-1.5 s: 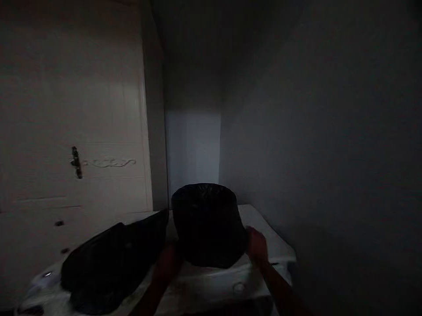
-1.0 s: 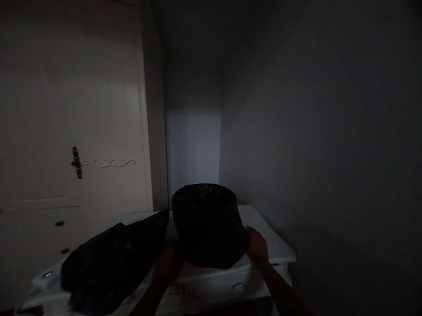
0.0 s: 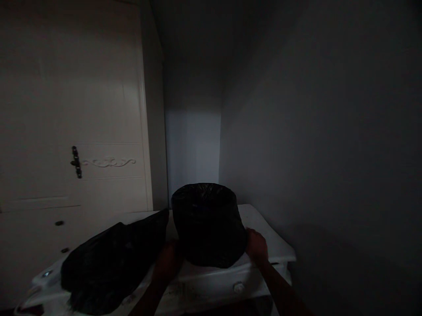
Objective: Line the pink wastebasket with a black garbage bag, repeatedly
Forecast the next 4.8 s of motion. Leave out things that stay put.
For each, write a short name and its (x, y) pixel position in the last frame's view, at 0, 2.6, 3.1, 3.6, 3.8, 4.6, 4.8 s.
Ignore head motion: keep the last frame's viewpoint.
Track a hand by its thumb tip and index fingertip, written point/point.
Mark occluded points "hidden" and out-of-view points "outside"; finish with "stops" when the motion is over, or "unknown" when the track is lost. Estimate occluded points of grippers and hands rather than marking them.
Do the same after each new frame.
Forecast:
black garbage bag: (208, 226) (210, 227) (210, 226) (207, 226) (207, 219) (197, 200) (200, 200)
right hand: (248, 238)/(246, 236) (249, 238)/(245, 233) (249, 239)/(245, 234) (242, 233)/(238, 220) (242, 218)/(238, 211) (229, 199)/(225, 189) (233, 195)/(228, 185)

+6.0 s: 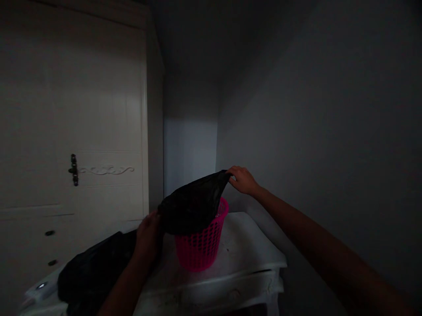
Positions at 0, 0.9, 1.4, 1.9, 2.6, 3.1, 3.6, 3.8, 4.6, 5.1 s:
black garbage bag: (194, 206) (201, 209) (201, 200) (195, 204) (192, 197) (192, 204) (199, 207) stops
right hand: (228, 178)/(224, 175) (182, 197)/(182, 182) (229, 188)/(232, 190) (232, 181)/(230, 180) (213, 179)/(208, 179) (205, 173)/(204, 180) (200, 180)/(201, 179) (200, 181)/(195, 185) (206, 189)/(199, 185) (204, 183)/(205, 181)

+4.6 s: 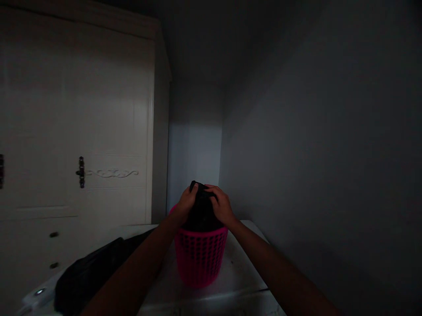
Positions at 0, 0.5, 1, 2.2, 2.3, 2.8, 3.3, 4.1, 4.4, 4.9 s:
black garbage bag: (201, 212) (200, 215) (202, 215) (202, 217) (202, 217) (201, 215) (199, 216) (193, 214) (191, 216) (200, 189)
left hand: (200, 183)/(201, 189) (197, 189)/(195, 193) (198, 188)/(195, 192) (202, 193)/(198, 198) (202, 192)/(198, 198) (198, 189)/(194, 195) (199, 189)/(199, 200) (167, 198)/(168, 202) (184, 231)/(180, 218) (191, 235)/(190, 230)
right hand: (210, 196)/(203, 193) (208, 190)/(209, 188) (203, 194)/(203, 192) (204, 212)/(200, 210) (204, 211)/(201, 209) (203, 211)/(202, 189) (204, 207)/(203, 203) (231, 208)/(231, 212) (196, 215)/(198, 201) (220, 166)/(218, 165)

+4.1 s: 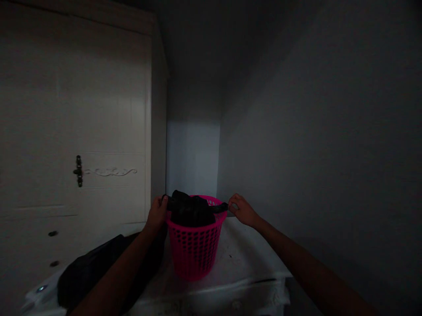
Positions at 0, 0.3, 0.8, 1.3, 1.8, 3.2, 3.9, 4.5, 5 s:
black garbage bag: (192, 211) (190, 212) (198, 185) (254, 178) (252, 215) (246, 241) stops
black garbage bag: (96, 269) (96, 269) (96, 269) (96, 269) (108, 271) (190, 191) (192, 213) stops
left hand: (166, 196)/(166, 199) (183, 227)/(179, 215) (190, 231)/(189, 226) (155, 249)/(151, 236) (121, 278)/(124, 275) (179, 184)/(177, 183) (183, 239)/(203, 222) (162, 208)/(166, 205) (167, 214)/(169, 215)
right hand: (229, 204)/(229, 208) (195, 211)/(197, 198) (218, 163)/(216, 162) (270, 148)/(268, 147) (258, 190)/(255, 191) (204, 213)/(202, 208) (209, 184)/(210, 176) (219, 205)/(214, 197) (212, 210)/(208, 215)

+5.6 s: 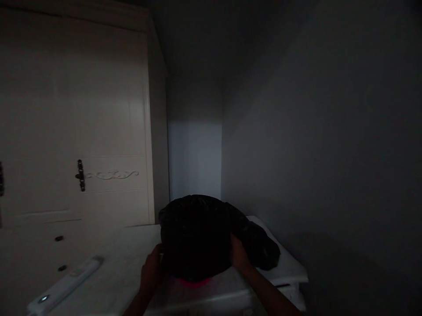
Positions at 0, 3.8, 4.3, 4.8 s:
left hand: (163, 254)/(165, 247) (163, 269)/(166, 264) stops

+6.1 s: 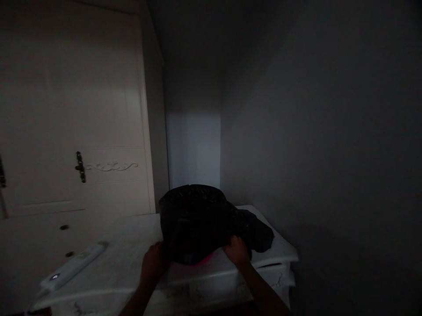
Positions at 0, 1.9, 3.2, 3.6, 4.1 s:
black garbage bag: (195, 224) (193, 223) (197, 201) (193, 197) (140, 165)
left hand: (163, 254)/(167, 248) (167, 254)/(167, 254) (171, 210)/(175, 207) (179, 208)/(184, 209) (150, 217)/(151, 197)

